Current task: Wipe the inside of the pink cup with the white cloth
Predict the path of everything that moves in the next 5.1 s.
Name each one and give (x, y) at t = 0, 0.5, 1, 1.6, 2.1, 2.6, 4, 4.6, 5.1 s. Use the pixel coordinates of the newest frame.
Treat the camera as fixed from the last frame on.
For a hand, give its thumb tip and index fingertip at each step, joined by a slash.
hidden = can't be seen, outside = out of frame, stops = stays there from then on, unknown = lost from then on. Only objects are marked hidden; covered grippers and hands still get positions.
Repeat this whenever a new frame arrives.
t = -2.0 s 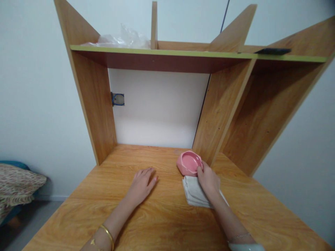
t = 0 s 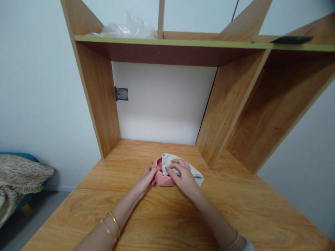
pink faceted cup: (163, 174) (165, 172) (167, 171) (168, 167) (168, 170) (171, 166) (168, 174) (169, 166) (170, 173)
white cloth: (182, 169) (181, 176) (181, 178) (179, 177) (180, 180) (182, 178) (182, 183) (180, 182) (183, 183)
left hand: (161, 166)/(160, 172) (164, 176)/(162, 160) (168, 177)/(158, 156) (170, 180)/(161, 157) (169, 180)/(162, 159) (173, 183)/(158, 156) (168, 181)/(165, 161) (170, 179)/(161, 160) (171, 181)/(164, 162)
right hand: (169, 169)/(168, 170) (173, 172)/(179, 157) (176, 172)/(178, 160) (174, 168)/(183, 156) (174, 170)/(181, 157) (178, 167)/(180, 156) (177, 172)/(180, 157) (175, 168)/(183, 155) (178, 170)/(186, 155)

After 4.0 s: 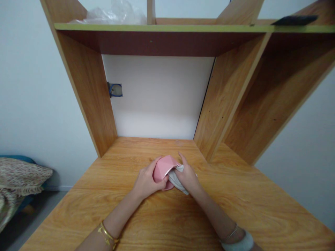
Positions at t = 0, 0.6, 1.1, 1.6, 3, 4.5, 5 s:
pink faceted cup: (165, 170) (166, 162) (167, 169) (170, 161) (173, 159) (169, 161) (166, 163)
left hand: (166, 177)/(162, 157) (167, 175)/(158, 157) (168, 177)/(161, 158) (172, 179)/(156, 152) (172, 178)/(158, 153) (171, 178)/(162, 157) (166, 174)/(159, 158)
right hand: (175, 167)/(178, 153) (173, 163)/(180, 150) (176, 166)/(183, 150) (178, 162)/(185, 149) (178, 160)/(185, 148) (176, 162)/(184, 149) (177, 164)/(186, 147)

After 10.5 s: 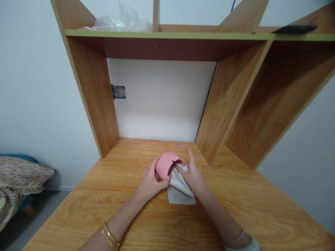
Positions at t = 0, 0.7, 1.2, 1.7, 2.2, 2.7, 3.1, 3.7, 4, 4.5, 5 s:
left hand: (169, 178)/(162, 159) (171, 178)/(166, 160) (173, 182)/(163, 159) (170, 176)/(162, 160) (175, 183)/(161, 157) (170, 178)/(162, 159) (169, 183)/(164, 159) (172, 179)/(157, 153) (173, 179)/(161, 158) (170, 182)/(163, 159) (171, 178)/(158, 153)
right hand: (178, 165)/(188, 149) (179, 167)/(185, 151) (177, 167)/(186, 152) (175, 171)/(183, 157) (181, 167)/(185, 153) stops

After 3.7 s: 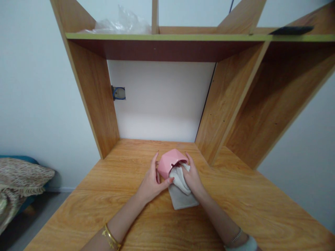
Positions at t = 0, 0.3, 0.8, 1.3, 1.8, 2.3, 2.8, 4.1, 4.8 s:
pink faceted cup: (172, 163) (171, 164) (170, 171) (172, 163) (167, 168) (168, 171) (173, 162) hidden (168, 170)
left hand: (172, 179)/(158, 153) (173, 180)/(161, 158) (170, 183)/(164, 160) (171, 179)/(158, 154) (168, 177)/(161, 158) (167, 181)/(162, 159) (173, 180)/(161, 156) unknown
right hand: (181, 163)/(185, 152) (177, 168)/(183, 153) (177, 168)/(184, 151) (181, 164)/(184, 152) (179, 166)/(185, 151) (177, 170)/(180, 154) (179, 164)/(184, 152) (181, 163)/(185, 151) (179, 167)/(183, 149)

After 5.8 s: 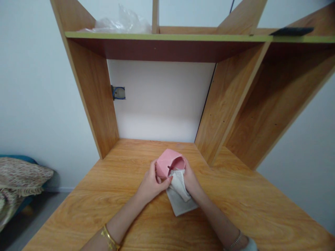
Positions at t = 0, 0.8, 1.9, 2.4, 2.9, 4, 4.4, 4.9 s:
pink faceted cup: (171, 164) (168, 173) (169, 170) (171, 165) (169, 166) (172, 164) (169, 170) (169, 175)
white cloth: (180, 191) (182, 193) (184, 192) (182, 191) (180, 194) (183, 194) (184, 194) (186, 196)
left hand: (171, 179)/(162, 163) (167, 178)/(163, 162) (168, 180)/(166, 167) (169, 174)/(164, 159) (170, 179)/(163, 163) (172, 180)/(160, 157) (168, 178)/(162, 159) (170, 183)/(164, 162)

